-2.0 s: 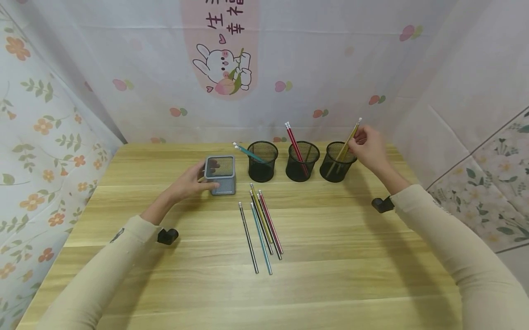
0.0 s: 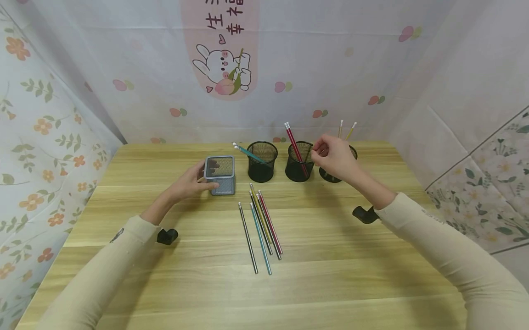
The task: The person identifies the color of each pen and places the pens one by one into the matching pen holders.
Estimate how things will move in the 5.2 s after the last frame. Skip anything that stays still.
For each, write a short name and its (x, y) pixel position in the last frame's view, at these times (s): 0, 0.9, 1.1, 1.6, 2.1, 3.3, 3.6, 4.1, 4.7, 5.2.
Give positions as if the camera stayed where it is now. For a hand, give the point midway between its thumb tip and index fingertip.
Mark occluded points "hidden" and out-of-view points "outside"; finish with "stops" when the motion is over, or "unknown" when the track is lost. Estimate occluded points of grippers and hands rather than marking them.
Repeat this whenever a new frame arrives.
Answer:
red pencil: (270, 222) (270, 222) (270, 222) (270, 222) (270, 222) (277, 218) (281, 219) (288, 220) (297, 210) (301, 195)
right hand: (316, 152) (294, 171) (292, 175) (282, 187) (271, 200) (272, 203) (273, 205) (279, 206) (286, 195) (292, 179)

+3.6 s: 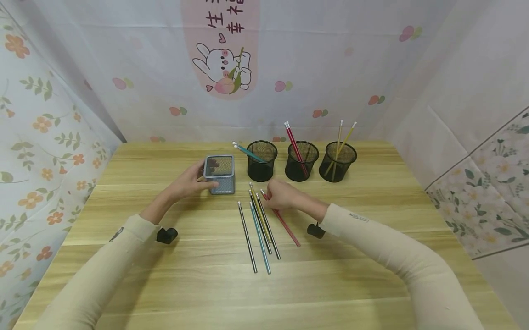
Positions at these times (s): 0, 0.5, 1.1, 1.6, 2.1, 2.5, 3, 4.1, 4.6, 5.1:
red pencil: (280, 218) (287, 220) (296, 210) (300, 195) (302, 179) (302, 156) (307, 127) (297, 154) (294, 153) (294, 147)
right hand: (272, 205) (278, 206) (286, 195) (292, 179) (297, 162) (303, 140) (313, 111) (294, 146) (295, 150) (292, 157)

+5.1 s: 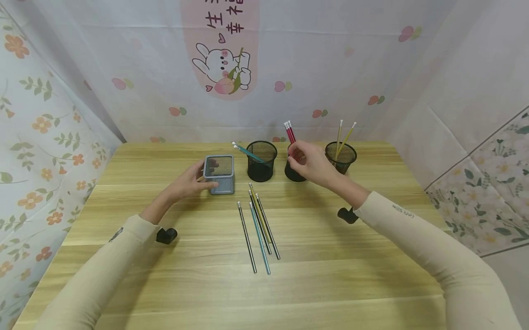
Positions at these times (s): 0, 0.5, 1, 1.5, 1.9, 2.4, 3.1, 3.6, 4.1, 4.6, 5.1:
black pencil: (268, 226) (268, 226) (268, 226) (268, 226) (268, 226) (268, 226) (275, 225) (281, 226) (287, 226) (290, 216) (281, 198)
right hand: (292, 157) (283, 170) (276, 187) (270, 198) (265, 203) (264, 206) (266, 207) (272, 208) (278, 207) (280, 197) (277, 177)

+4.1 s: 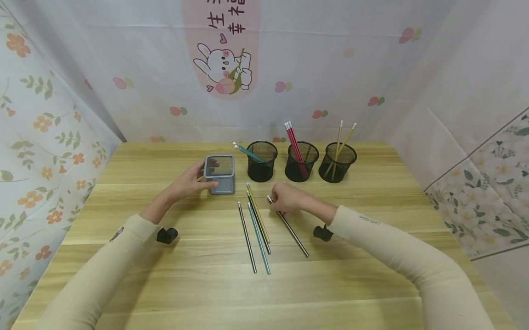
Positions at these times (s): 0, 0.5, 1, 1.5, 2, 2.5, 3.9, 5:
black pencil: (288, 226) (290, 217) (282, 198) (268, 170) (256, 148) (237, 156) (229, 169) (226, 176)
right hand: (278, 207) (280, 197) (277, 177) (272, 152) (264, 136) (245, 146) (232, 165) (251, 178)

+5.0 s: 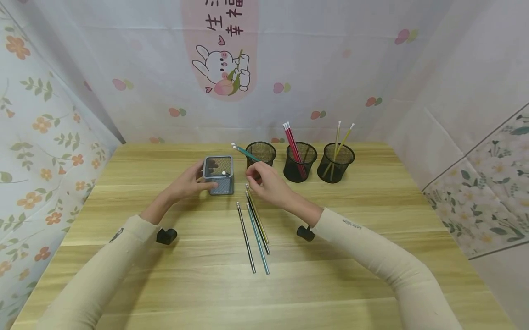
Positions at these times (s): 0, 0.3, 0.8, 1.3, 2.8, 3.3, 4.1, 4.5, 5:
yellow pencil: (257, 214) (257, 214) (257, 214) (265, 212) (279, 197) (290, 191) (303, 172) (311, 151) (335, 119)
right hand: (250, 178) (255, 193) (257, 202) (261, 202) (277, 197) (284, 186) (297, 166) (308, 144) (338, 109)

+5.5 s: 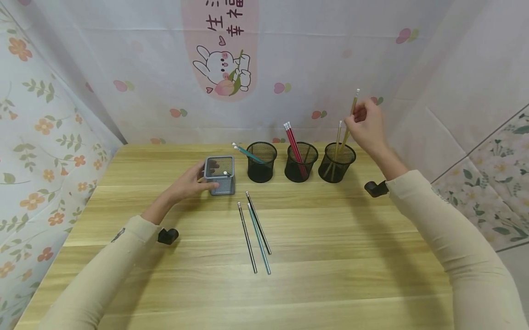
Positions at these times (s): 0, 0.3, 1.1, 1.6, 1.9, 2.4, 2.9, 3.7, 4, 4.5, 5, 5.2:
yellow pencil: (348, 126) (347, 137) (342, 150) (332, 143) stops
right hand: (355, 115) (356, 128) (350, 144) (342, 144) (334, 144) (319, 151) (300, 163) (271, 208) (265, 217) (262, 220) (266, 219) (266, 219)

